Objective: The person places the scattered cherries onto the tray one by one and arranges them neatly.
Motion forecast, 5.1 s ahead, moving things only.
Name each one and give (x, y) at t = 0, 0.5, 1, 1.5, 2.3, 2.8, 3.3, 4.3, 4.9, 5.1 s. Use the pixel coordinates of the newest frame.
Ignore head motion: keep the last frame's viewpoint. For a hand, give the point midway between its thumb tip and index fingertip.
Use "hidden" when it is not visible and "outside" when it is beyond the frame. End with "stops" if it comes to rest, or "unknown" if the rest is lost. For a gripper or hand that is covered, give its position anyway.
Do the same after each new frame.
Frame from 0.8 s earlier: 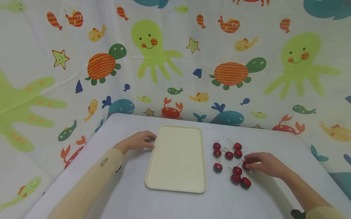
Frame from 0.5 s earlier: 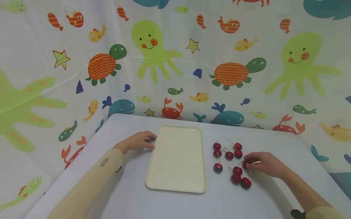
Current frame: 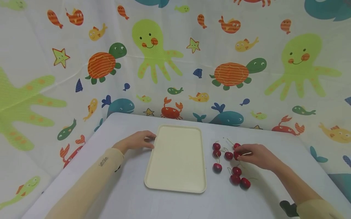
red cherry: (237, 154) (209, 144) (187, 137) (173, 135) (168, 134) (166, 132) stops
right hand: (233, 156) (205, 143) (182, 135) (169, 133) (164, 132) (163, 130) (163, 128) (195, 126) (215, 136) (215, 139)

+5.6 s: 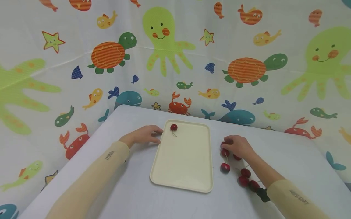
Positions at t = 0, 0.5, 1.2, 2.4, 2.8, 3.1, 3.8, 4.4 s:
red cherry: (224, 145) (225, 144) (215, 132) (190, 124) (186, 126) stops
right hand: (221, 143) (221, 143) (211, 132) (186, 124) (183, 126) (181, 127) (182, 127) (195, 125)

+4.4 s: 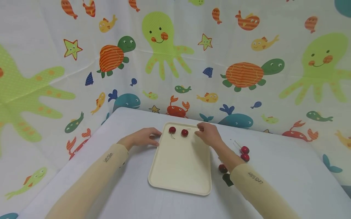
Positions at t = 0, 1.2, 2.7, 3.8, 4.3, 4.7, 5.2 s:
red cherry: (245, 150) (245, 150) (244, 149) (234, 139) (223, 134) (213, 131) (204, 130)
right hand: (194, 129) (239, 142) (241, 149) (232, 138) (221, 134) (211, 131) (202, 130)

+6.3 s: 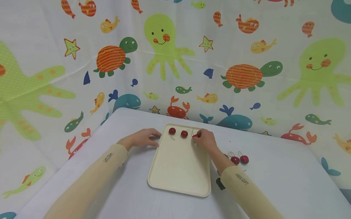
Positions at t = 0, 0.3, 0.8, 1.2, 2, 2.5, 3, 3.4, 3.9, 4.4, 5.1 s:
red cherry: (244, 159) (244, 159) (244, 159) (244, 159) (244, 159) (244, 159) (244, 159) (244, 159) (244, 160) (244, 160) (239, 151)
right hand: (192, 137) (193, 137) (194, 136) (195, 136) (218, 134) (235, 142) (243, 153) (246, 157) (243, 160) (242, 161) (236, 151)

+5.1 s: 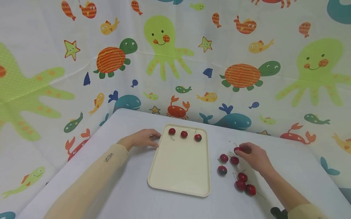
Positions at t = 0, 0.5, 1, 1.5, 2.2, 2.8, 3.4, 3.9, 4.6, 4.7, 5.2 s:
red cherry: (237, 150) (222, 145) (206, 144) (190, 146) (176, 147) (171, 146) stops
right hand: (235, 150) (219, 145) (203, 145) (187, 146) (172, 147) (167, 146) (165, 149) (164, 148) (172, 144) (175, 143) (205, 146)

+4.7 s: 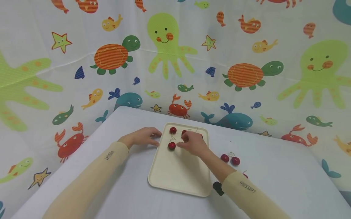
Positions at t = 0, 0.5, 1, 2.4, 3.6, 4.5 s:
red cherry: (235, 161) (235, 161) (235, 161) (235, 160) (226, 146) (195, 138)
right hand: (177, 142) (206, 145) (229, 152) (232, 161) (223, 147) (192, 140)

